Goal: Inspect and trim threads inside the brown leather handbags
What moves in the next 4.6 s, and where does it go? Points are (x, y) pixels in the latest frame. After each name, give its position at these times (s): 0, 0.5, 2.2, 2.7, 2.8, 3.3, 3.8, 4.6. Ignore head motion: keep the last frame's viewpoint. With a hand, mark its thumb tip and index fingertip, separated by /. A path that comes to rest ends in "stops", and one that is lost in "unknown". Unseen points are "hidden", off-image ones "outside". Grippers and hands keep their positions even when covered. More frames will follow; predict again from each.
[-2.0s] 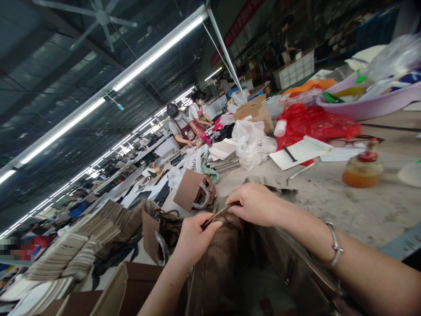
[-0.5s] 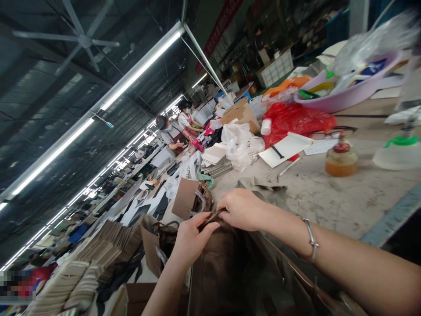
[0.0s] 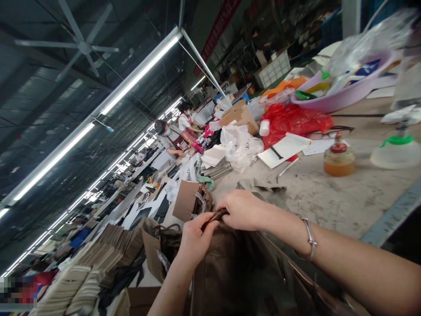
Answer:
brown leather handbag: (243, 270) (233, 244) hidden (230, 297) (234, 299) (241, 296) (242, 305) (239, 289)
right hand: (226, 216)/(222, 217) (222, 205)/(209, 197) unknown

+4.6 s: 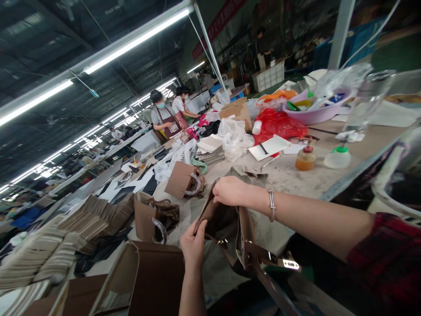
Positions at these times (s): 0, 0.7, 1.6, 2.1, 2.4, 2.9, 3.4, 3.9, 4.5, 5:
brown leather handbag: (232, 233) (230, 230) (229, 231) (231, 232) (229, 230) (228, 229) (228, 229) (228, 228) (228, 222) (228, 222)
left hand: (204, 223)/(203, 217) (204, 220)/(202, 215) (201, 217)/(201, 216) (201, 216)/(201, 221) (201, 217)/(202, 222) (202, 216)/(203, 222) (203, 216)/(203, 222) (203, 216)/(202, 215) (209, 198)/(210, 203) (209, 198)/(208, 205)
right hand: (216, 200)/(220, 198) (213, 198)/(219, 196) (213, 197)/(218, 195) (213, 197)/(218, 195) (213, 196)/(217, 195) (212, 196)/(217, 195) (211, 194)/(216, 193) (211, 196)/(212, 194) (217, 192)/(212, 186) (218, 184)/(215, 184)

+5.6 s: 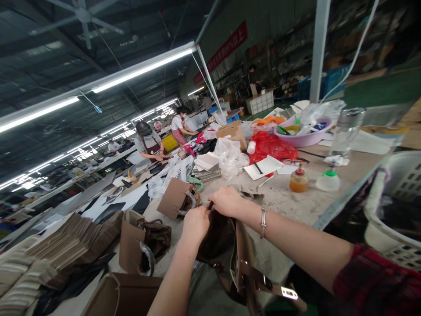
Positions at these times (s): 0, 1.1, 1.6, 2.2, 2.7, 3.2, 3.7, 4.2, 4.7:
brown leather handbag: (225, 248) (226, 249) (227, 250) (225, 250) (229, 238) (229, 233) (223, 233) stops
left hand: (207, 211)/(207, 214) (209, 207)/(208, 210) (213, 207)/(208, 206) (212, 205)/(208, 199) (202, 220)/(194, 189) (224, 215)/(223, 203) (218, 209)/(217, 210) stops
right hand: (214, 204)/(214, 204) (215, 200)/(209, 195) (237, 251)/(235, 212) (235, 304)/(223, 253) (265, 242)/(249, 204) (246, 223)/(242, 204) (241, 217)/(240, 218) (240, 217)/(248, 226) (233, 220)/(233, 208)

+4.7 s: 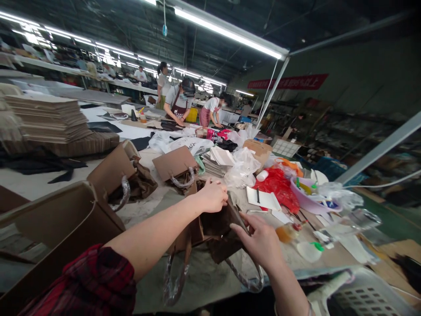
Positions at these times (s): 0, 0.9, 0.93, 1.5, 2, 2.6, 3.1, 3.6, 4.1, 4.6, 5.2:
brown leather handbag: (214, 226) (213, 225) (213, 225) (213, 227) (213, 227) (219, 241) (219, 241) (219, 242) stops
right hand: (234, 225)/(238, 215) (235, 216)/(240, 229) (235, 216)/(241, 229) (233, 214)/(239, 226) (228, 209)/(235, 219) (239, 225)/(248, 239) (231, 229)/(247, 239) (233, 214)/(239, 224) (234, 220)/(242, 232) (227, 209)/(235, 219) (229, 208)/(233, 220)

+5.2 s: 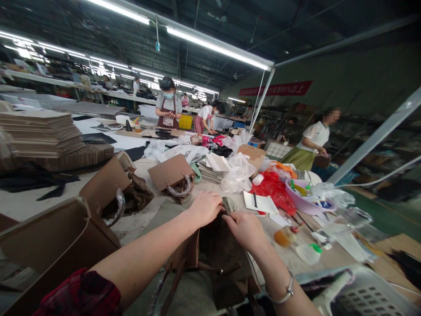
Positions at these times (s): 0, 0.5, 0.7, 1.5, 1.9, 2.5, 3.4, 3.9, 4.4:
brown leather handbag: (218, 255) (214, 255) (214, 256) (205, 259) (207, 262) (209, 258) (209, 257) stops
left hand: (224, 208)/(218, 208) (215, 210)/(220, 198) (212, 210)/(219, 200) (201, 212)/(211, 206) (207, 208)/(211, 206) (211, 208)/(211, 211) (211, 206)/(210, 206) (213, 212)/(214, 207) (214, 210)/(212, 210)
right hand: (226, 216)/(231, 227) (227, 214)/(232, 225) (223, 216)/(229, 219) (222, 211)/(225, 215) (223, 211)/(225, 214) (224, 210)/(225, 214) (222, 214)/(220, 207) (221, 211)/(221, 211) (223, 210)/(221, 212)

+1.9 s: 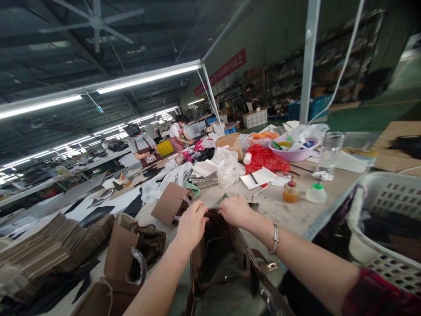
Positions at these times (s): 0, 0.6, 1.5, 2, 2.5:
right hand: (219, 211)/(224, 212) (219, 210)/(224, 212) (219, 214)/(216, 209) (217, 213)/(219, 212) (218, 210)/(219, 212)

